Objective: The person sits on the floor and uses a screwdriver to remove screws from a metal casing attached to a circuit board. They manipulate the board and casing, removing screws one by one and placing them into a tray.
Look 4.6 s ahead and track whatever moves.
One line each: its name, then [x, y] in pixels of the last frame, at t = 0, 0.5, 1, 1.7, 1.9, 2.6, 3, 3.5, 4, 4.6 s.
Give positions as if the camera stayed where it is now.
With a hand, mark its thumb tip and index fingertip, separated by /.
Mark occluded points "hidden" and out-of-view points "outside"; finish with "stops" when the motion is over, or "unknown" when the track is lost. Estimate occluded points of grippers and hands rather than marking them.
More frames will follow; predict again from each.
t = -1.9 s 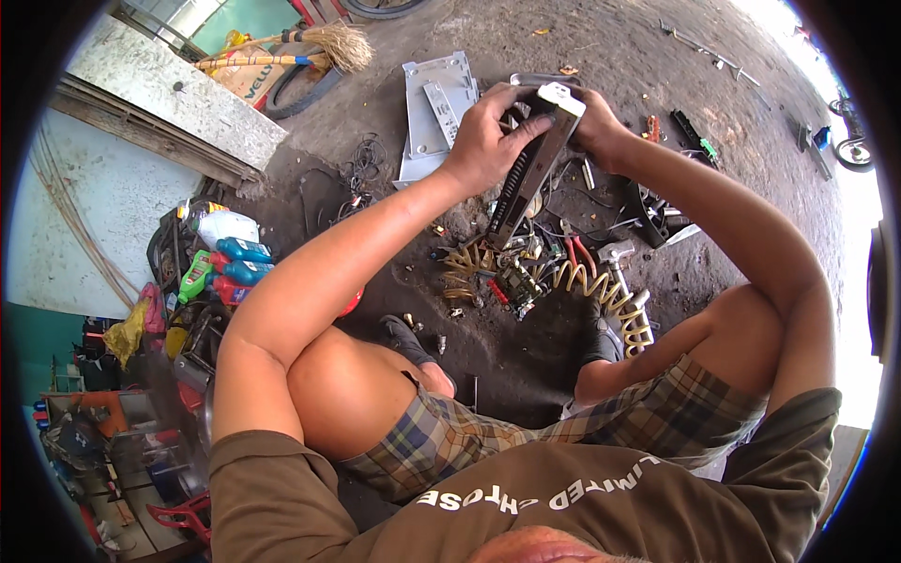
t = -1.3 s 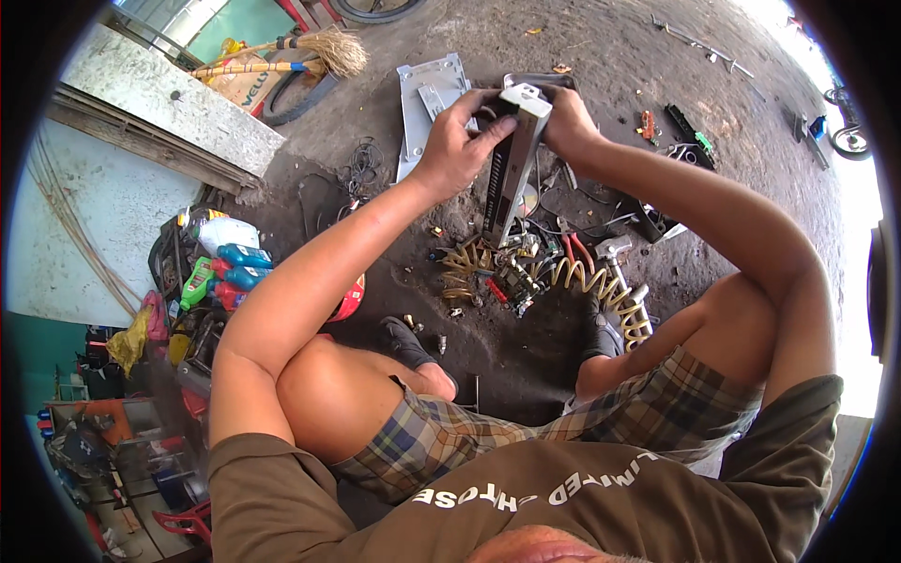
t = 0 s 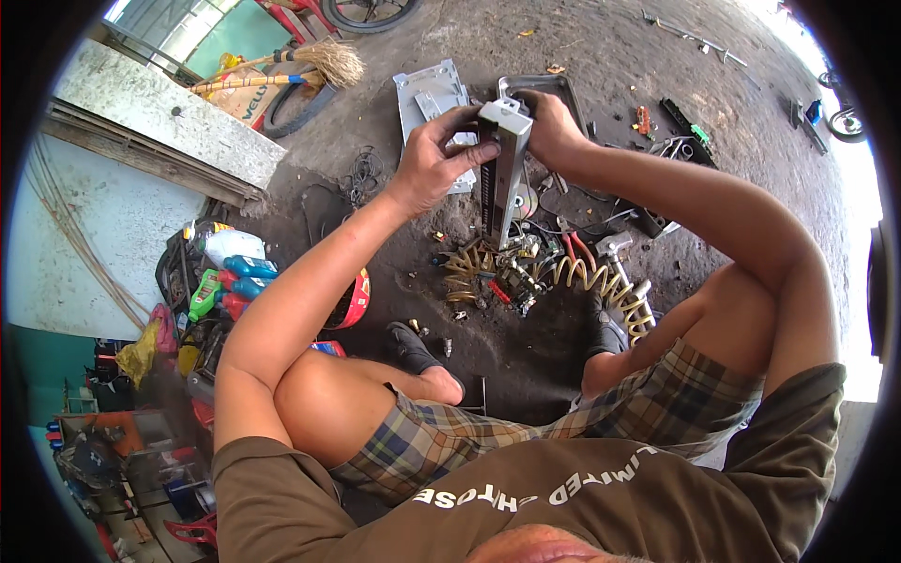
gray casing with circuit board: [503, 169] [501, 172] [501, 173] [500, 175] [500, 175] [487, 179] [484, 178] [484, 203] [477, 219] [475, 184]
dark-handled screwdriver-like tool: hidden hidden hidden hidden hidden [492, 111] [512, 126] [520, 175] [502, 168] [479, 130]
left hand: [495, 146]/[491, 117] [493, 150]/[489, 120] [492, 155]/[488, 122] [492, 157]/[488, 125] [489, 160]/[488, 126] [464, 121]/[471, 115] [476, 134]/[486, 134] [486, 135]/[485, 150] [513, 69]/[509, 75] [447, 167]/[456, 120]
right hand: [506, 118]/[508, 101] [503, 124]/[505, 106] [504, 125]/[504, 109] [504, 128]/[503, 107] [506, 125]/[502, 109] [494, 135]/[489, 116] [518, 148]/[504, 132] [522, 188]/[509, 163] [508, 187]/[501, 183] [479, 154]/[482, 137]

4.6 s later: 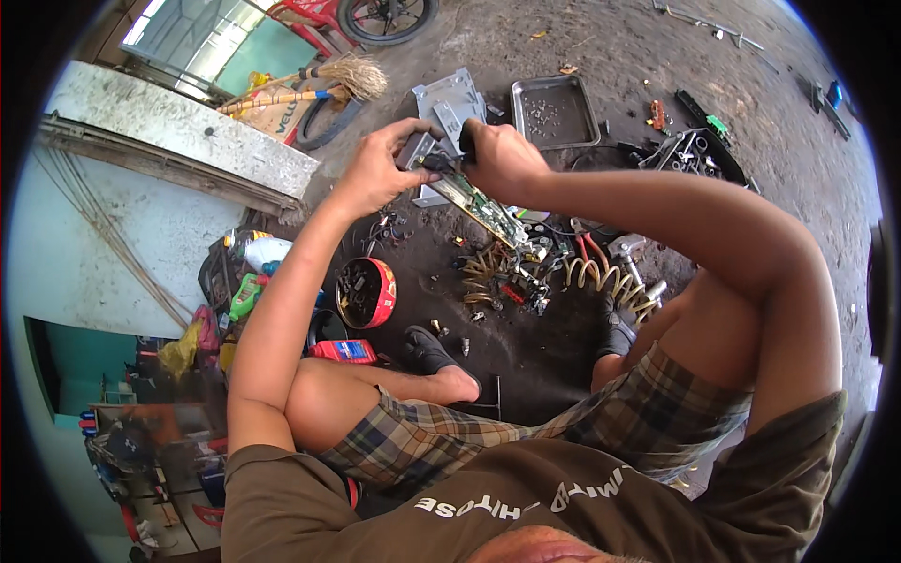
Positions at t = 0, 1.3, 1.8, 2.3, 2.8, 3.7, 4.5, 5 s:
dark-handled screwdriver-like tool: [467, 141] [478, 153] [460, 153] [461, 155] [459, 155] [457, 156] [459, 155] [461, 147]
left hand: [434, 179]/[440, 135] [441, 160]/[411, 128] [448, 163]/[426, 128] [449, 164]/[427, 128] [452, 165]/[430, 129] [451, 166]/[429, 126] stops
right hand: [468, 164]/[472, 147] [474, 169]/[486, 168] [463, 158]/[485, 160] [461, 159]/[473, 177] [463, 157]/[469, 178] [461, 161]/[467, 184] [464, 162]/[482, 168] [448, 139]/[471, 155]

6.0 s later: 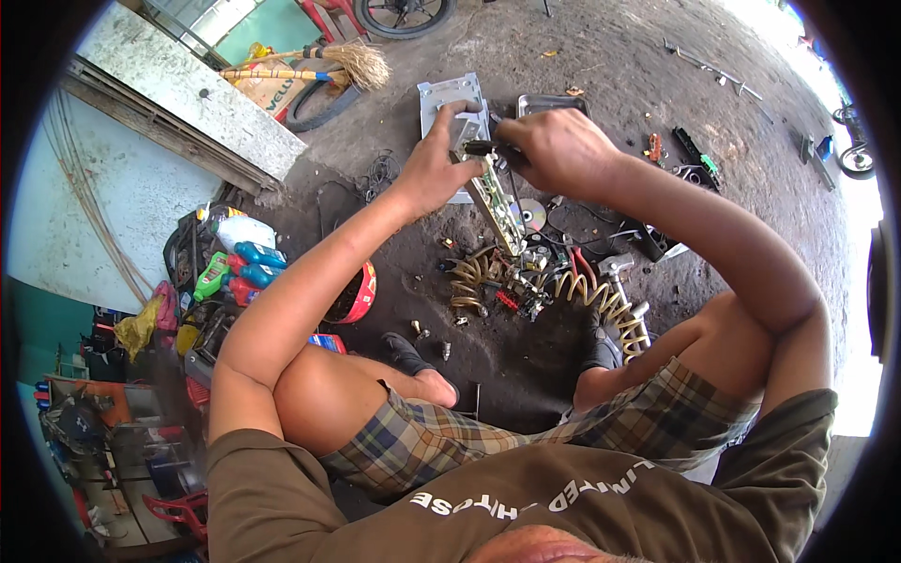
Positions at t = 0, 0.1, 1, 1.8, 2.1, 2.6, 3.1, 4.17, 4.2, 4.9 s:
dark-handled screwdriver-like tool: [501, 148] [504, 145] [503, 143] [493, 147] [485, 152] [469, 145] [486, 142] [499, 150] [504, 154] [494, 152]
left hand: [484, 160]/[476, 115] [492, 159]/[487, 118] [491, 155]/[485, 137] [482, 160]/[477, 143] [473, 166]/[467, 140] [469, 161]/[457, 114] [469, 151]/[468, 140] stops
right hand: [512, 157]/[516, 138] [511, 153]/[520, 132] [505, 152]/[513, 159] [495, 145]/[505, 153] [497, 155]/[499, 141] [495, 156]/[476, 140] [484, 139]/[504, 140] [497, 136]/[515, 166] [499, 134]/[514, 167] [499, 160]/[507, 140]

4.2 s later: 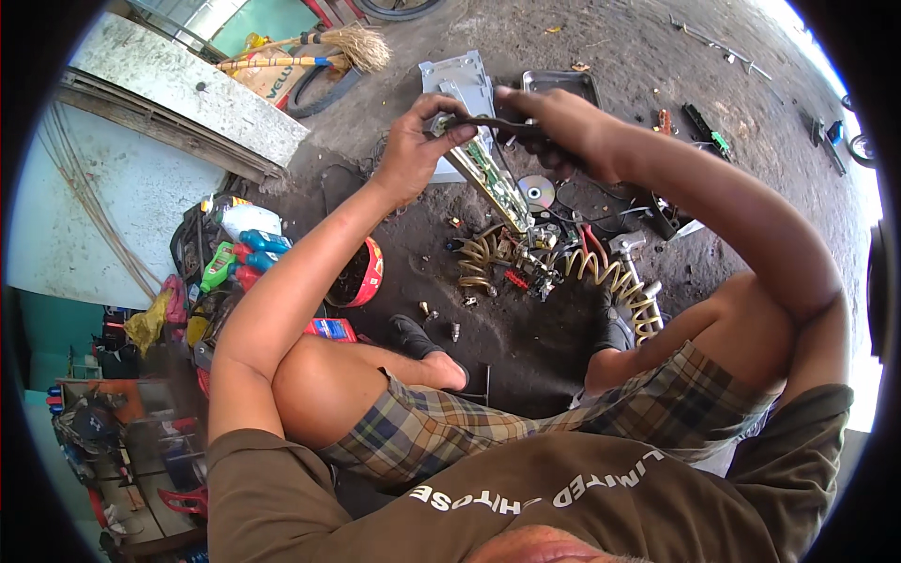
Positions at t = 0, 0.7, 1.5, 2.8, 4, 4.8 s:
right hand: [497, 105]/[516, 140] [499, 133]/[507, 112] [501, 138]/[507, 121] [494, 102]/[515, 138] [500, 141]/[505, 114] [507, 151]/[512, 124]

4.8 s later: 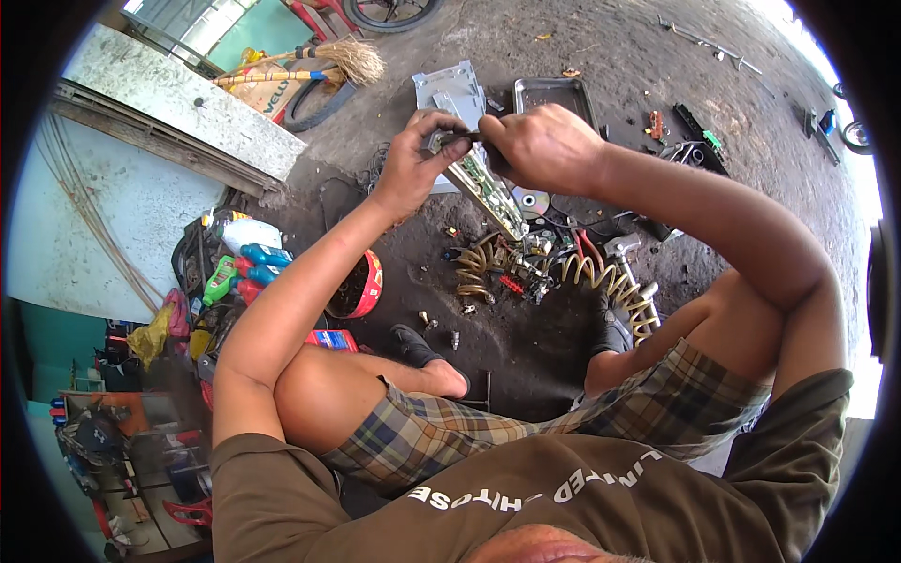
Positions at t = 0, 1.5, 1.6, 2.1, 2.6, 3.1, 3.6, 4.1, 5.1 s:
left hand: [468, 145]/[463, 132] [472, 145]/[468, 130] [470, 147]/[467, 133] [480, 148]/[474, 126] [474, 147]/[458, 109] [470, 143]/[454, 109] [473, 149]/[457, 114] [471, 150]/[455, 115] [479, 152]/[466, 117]
right hand: [497, 160]/[501, 133] [500, 150]/[497, 131] [501, 151]/[497, 133] [491, 135]/[508, 152] [496, 147]/[498, 128] [495, 136]/[498, 121] [494, 139]/[500, 125] [502, 147]/[492, 138] [485, 142]/[492, 156]

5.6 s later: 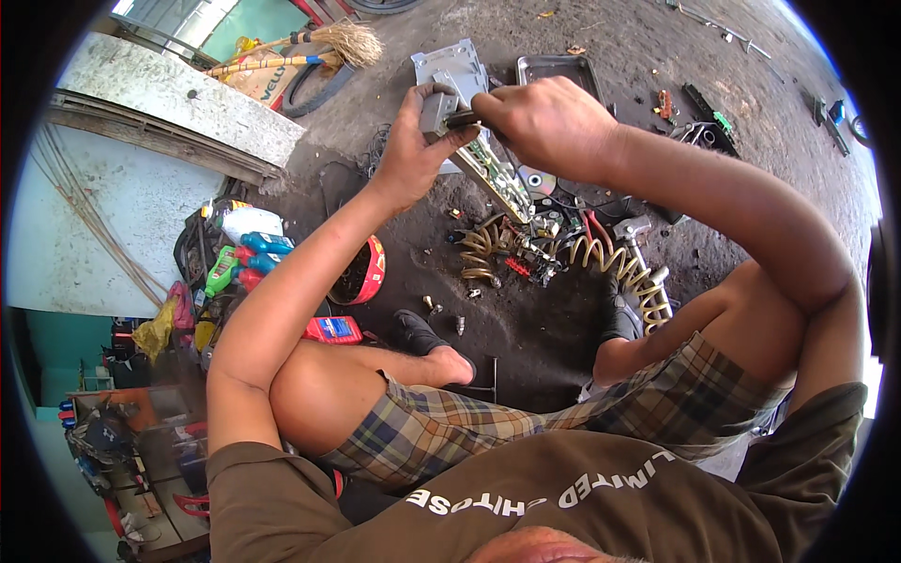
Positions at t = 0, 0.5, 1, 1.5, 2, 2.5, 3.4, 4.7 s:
gray casing with circuit board: [481, 162] [482, 164] [479, 163] [482, 163] [485, 162] [475, 158] [471, 146] [482, 139]
dark-handled screwdriver-like tool: [470, 118] [487, 125] [483, 118] [476, 121] [488, 117] [467, 106] [473, 106] [527, 92]
left hand: [475, 130]/[460, 96] [480, 138]/[461, 100] [473, 133]/[456, 99] [475, 133]/[455, 99] [482, 131]/[461, 97] [437, 117]/[436, 88] [443, 112]/[430, 65] [499, 110]/[457, 84]
right hand: [504, 127]/[493, 112] [491, 124]/[494, 137] [497, 129]/[499, 122] [497, 137]/[504, 122] [483, 113]/[508, 128] [472, 102]/[494, 100] [476, 105]/[489, 113] [525, 85]/[524, 98]

